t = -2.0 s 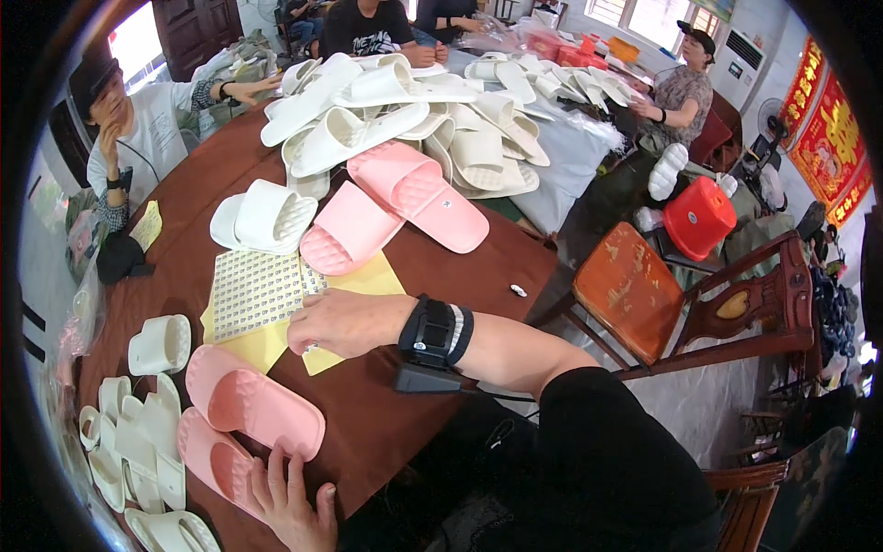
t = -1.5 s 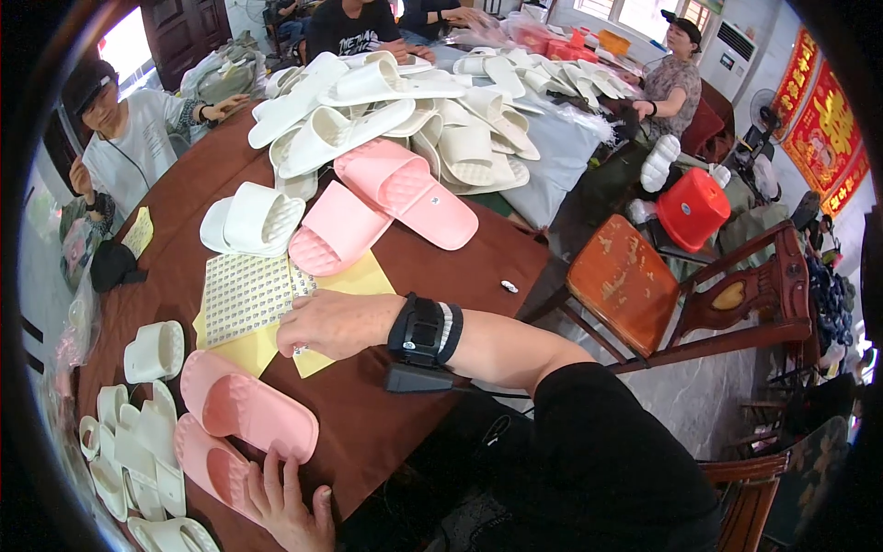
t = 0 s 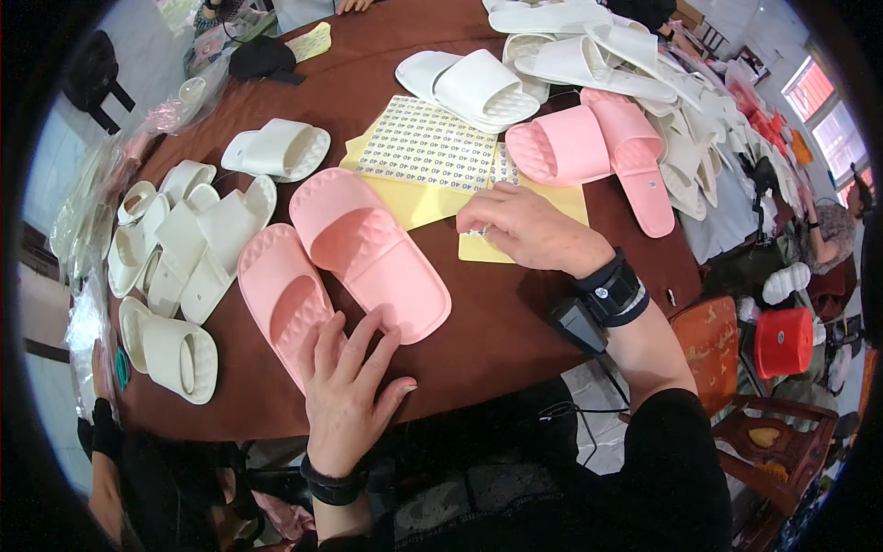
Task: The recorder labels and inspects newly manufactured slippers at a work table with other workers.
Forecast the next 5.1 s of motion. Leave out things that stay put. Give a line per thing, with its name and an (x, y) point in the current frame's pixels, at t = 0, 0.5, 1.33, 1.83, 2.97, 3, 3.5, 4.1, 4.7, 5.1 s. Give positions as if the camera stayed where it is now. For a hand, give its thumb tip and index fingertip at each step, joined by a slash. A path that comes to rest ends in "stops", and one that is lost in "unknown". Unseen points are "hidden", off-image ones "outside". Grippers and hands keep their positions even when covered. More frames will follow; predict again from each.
small size sticker: hidden (475, 227) (469, 223) (399, 263) stops
right hand: (481, 230)/(470, 229) (488, 228)/(472, 223) (489, 228)/(472, 210) (409, 240)/(388, 235) (408, 242)/(394, 240) (408, 245)/(395, 242) (408, 255)/(394, 255) (407, 221)/(395, 213) (389, 223)/(377, 190) (390, 225)/(377, 190)

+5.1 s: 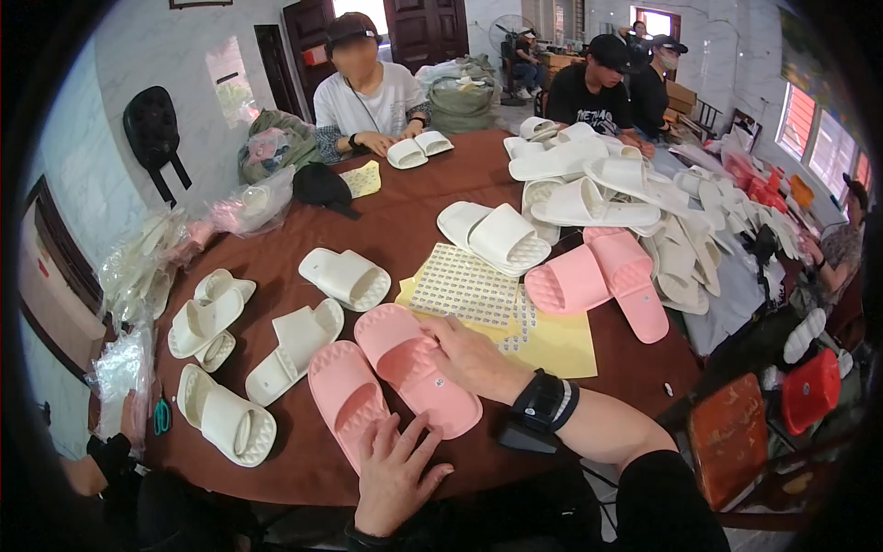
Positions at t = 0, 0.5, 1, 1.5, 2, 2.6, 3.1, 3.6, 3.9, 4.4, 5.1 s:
pink slipper: (417, 368) (415, 369) (411, 375) (421, 378) (425, 380) (423, 381) (425, 385) (425, 365) (419, 316) (468, 275) (458, 275)
pink slipper: (348, 400) (348, 400) (339, 407) (337, 403) (328, 405) (331, 407) (333, 412) (353, 423) (356, 420) (366, 386) (399, 375)
small size sticker: (439, 382) (435, 386) (429, 398) (446, 402) (458, 401) (451, 405) (452, 406) (452, 388) (456, 367) (470, 312) (446, 324)
left hand: (446, 468)/(436, 433) (442, 465)/(432, 436) (439, 457)/(430, 434) (430, 460)/(426, 446) (428, 462)/(424, 441) (422, 459)/(421, 439) (405, 462)/(404, 445) (324, 418)/(303, 382) (326, 417)/(318, 372) (326, 386)/(289, 335) (380, 376)/(340, 337)
right hand: (435, 349)/(426, 322) (424, 354)/(426, 325) (434, 386)/(426, 335) (445, 379)/(431, 331) (451, 376)/(436, 332) (442, 382)/(425, 339) (435, 377)/(426, 337) (439, 352)/(433, 302) (452, 324)/(444, 278) (490, 283)/(488, 262) (465, 302)/(479, 280)

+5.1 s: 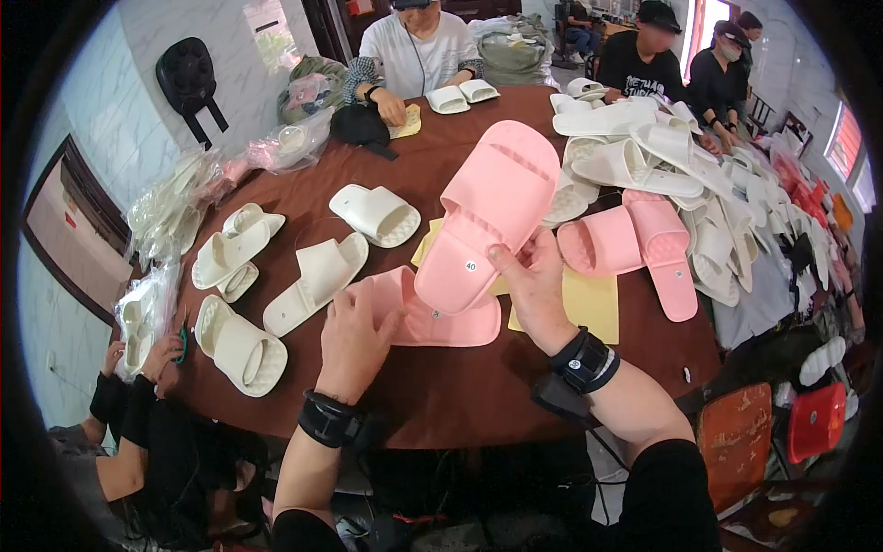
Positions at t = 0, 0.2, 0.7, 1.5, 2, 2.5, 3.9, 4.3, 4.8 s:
pink slipper: (488, 217) (482, 223) (459, 252) (470, 261) (459, 250) (451, 249) (439, 256) (430, 271) (440, 259)
pink slipper: (414, 312) (432, 324) (432, 324) (411, 318) (399, 292) (388, 290) (369, 297) (425, 308) (435, 298)
small size sticker: (470, 266) (465, 272) (433, 286) (432, 292) hidden hidden hidden hidden hidden
left hand: (398, 315)/(362, 271) (409, 311)/(392, 274) (373, 291)/(384, 273) (342, 312)/(351, 304) (320, 317)/(326, 289) (318, 324)/(312, 286) (298, 331)/(290, 295) (289, 346)/(288, 312) (301, 350)/(313, 337)
right hand: (493, 246)/(510, 225) (490, 252)/(502, 230) (549, 201)/(529, 193) (511, 226)/(525, 202) (497, 233)/(501, 196) (491, 233)/(493, 201) (489, 235)/(472, 251) (478, 257)/(452, 269) (480, 249)/(462, 268)

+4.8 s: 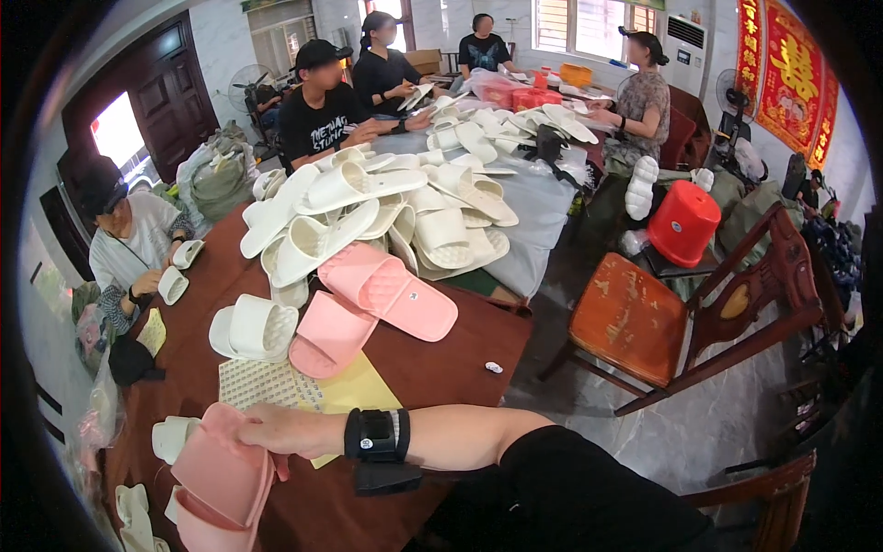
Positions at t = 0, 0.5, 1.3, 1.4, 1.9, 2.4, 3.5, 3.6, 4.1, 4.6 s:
pink slipper: (223, 464) (222, 445) (220, 424) (219, 424) (219, 418) (220, 412) (208, 366) (209, 335) (271, 219) (268, 290)
pink slipper: (211, 523) (207, 492) (198, 460) (198, 460) (195, 454) (195, 445) (173, 392) (175, 362) (243, 241) (240, 299)
right hand: (238, 435)/(245, 455) (240, 425)/(240, 437) (237, 408)/(240, 421) (237, 407)/(240, 420) (237, 399)/(242, 417) (236, 394)/(243, 413) (237, 355)/(231, 361) (242, 315)/(238, 319) (300, 204)/(303, 208) (308, 226)/(315, 213)

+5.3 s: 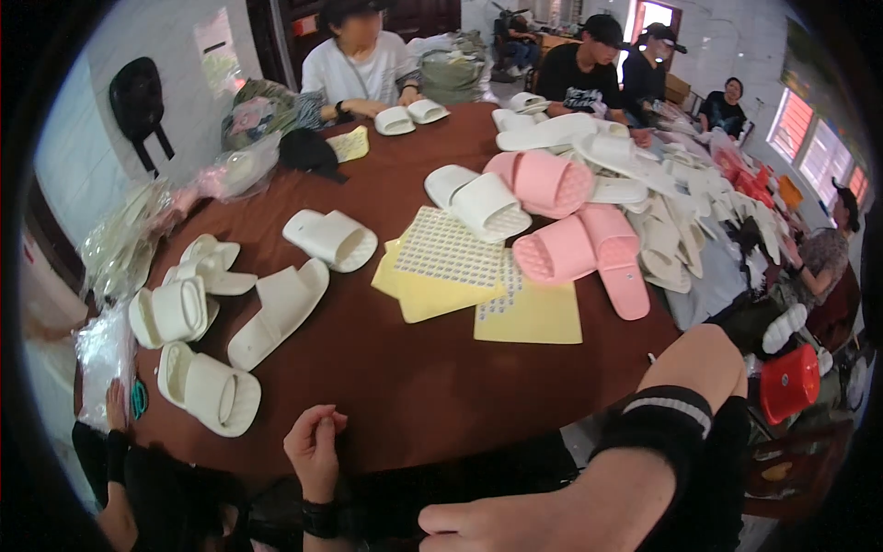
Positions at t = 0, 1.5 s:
left hand: (324, 417)/(331, 409) (282, 303)/(283, 291)
right hand: outside (419, 289)/(406, 304)

